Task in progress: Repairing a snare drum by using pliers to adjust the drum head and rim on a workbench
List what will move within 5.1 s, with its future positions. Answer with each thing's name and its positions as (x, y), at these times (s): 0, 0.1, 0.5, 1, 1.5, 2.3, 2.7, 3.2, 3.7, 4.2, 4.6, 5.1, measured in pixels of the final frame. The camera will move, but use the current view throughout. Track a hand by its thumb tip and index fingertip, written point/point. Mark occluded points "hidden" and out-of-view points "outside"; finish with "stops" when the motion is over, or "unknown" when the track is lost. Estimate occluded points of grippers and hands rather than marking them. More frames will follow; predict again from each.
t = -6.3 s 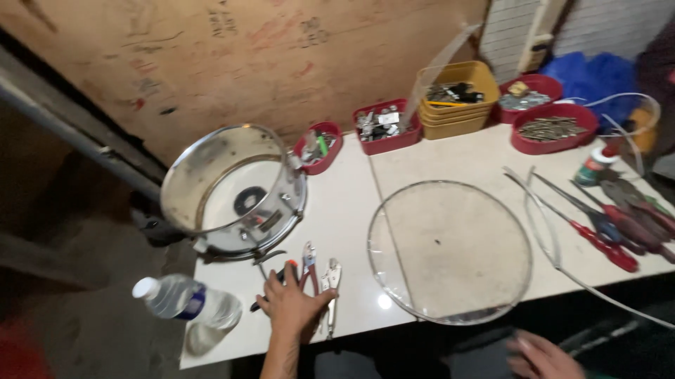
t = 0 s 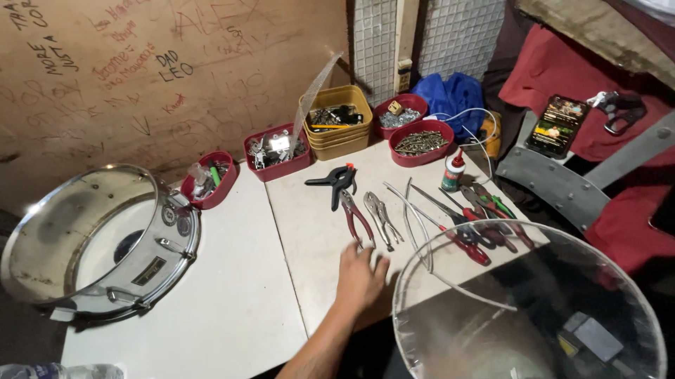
clear round drum head: hidden (504, 308) (336, 282) (301, 281) (292, 271) stops
curved metal rim strip: (438, 277) (438, 277) (438, 277) (428, 258) (434, 222) (423, 204) stops
small red oval tub with green item: (210, 180) (210, 180) (210, 180) (210, 180) (210, 180) (210, 180) (207, 180) (212, 179) (242, 145) (271, 144) stops
clear plastic ruler: (313, 93) (313, 93) (313, 93) (313, 93) (313, 93) (313, 93) (313, 93) (313, 93) (313, 93) (319, 87) (320, 84) (314, 71)
left hand: (386, 261)/(373, 250) (372, 281)/(367, 277) (267, 329)/(269, 316) (248, 326)/(249, 318) (242, 322)/(242, 315) (234, 260)/(218, 251) (223, 213)/(211, 201) (219, 192)/(223, 197) (253, 163)/(252, 162) (319, 159)/(313, 147) (313, 151)/(304, 130) (319, 141)/(303, 116)

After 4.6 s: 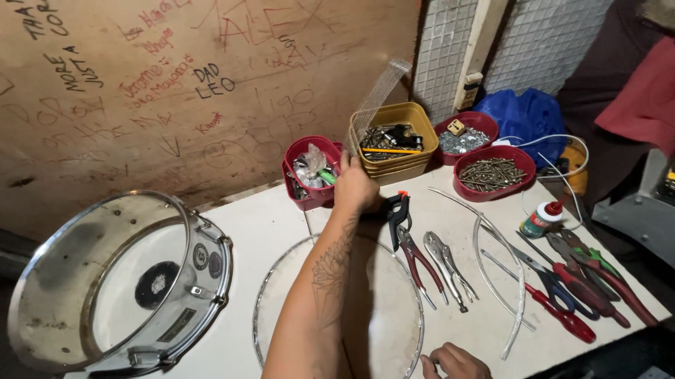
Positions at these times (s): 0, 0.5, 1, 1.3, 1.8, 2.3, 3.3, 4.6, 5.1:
clear plastic ruler: (377, 102) (376, 89) (362, 120) (346, 130) (349, 141) stops
left hand: (367, 182)/(355, 155) (379, 174)/(359, 141) (347, 167)/(344, 147) (337, 170)/(330, 161) (282, 260)/(274, 244) outside outside unknown
right hand: (426, 350)/(433, 367) (428, 354)/(434, 368) (427, 355)/(432, 367) (428, 355)/(431, 370) (426, 352)/(430, 361) outside outside (508, 349)/(491, 340) (478, 336)/(501, 360)

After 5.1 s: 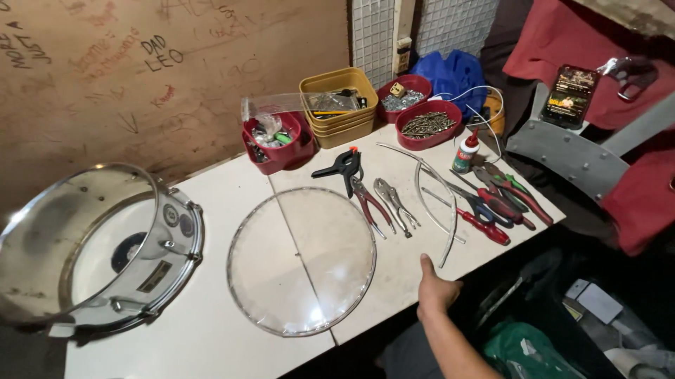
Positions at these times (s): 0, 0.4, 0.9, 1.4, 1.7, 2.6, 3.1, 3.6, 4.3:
chrome snare drum: (102, 251) (102, 251) (102, 251) (104, 250) (100, 251) (127, 232) (118, 224) (122, 215) (135, 227)
right hand: (424, 255)/(446, 274) (423, 251)/(445, 268) (427, 299)/(435, 311) (363, 283)/(370, 288) stops

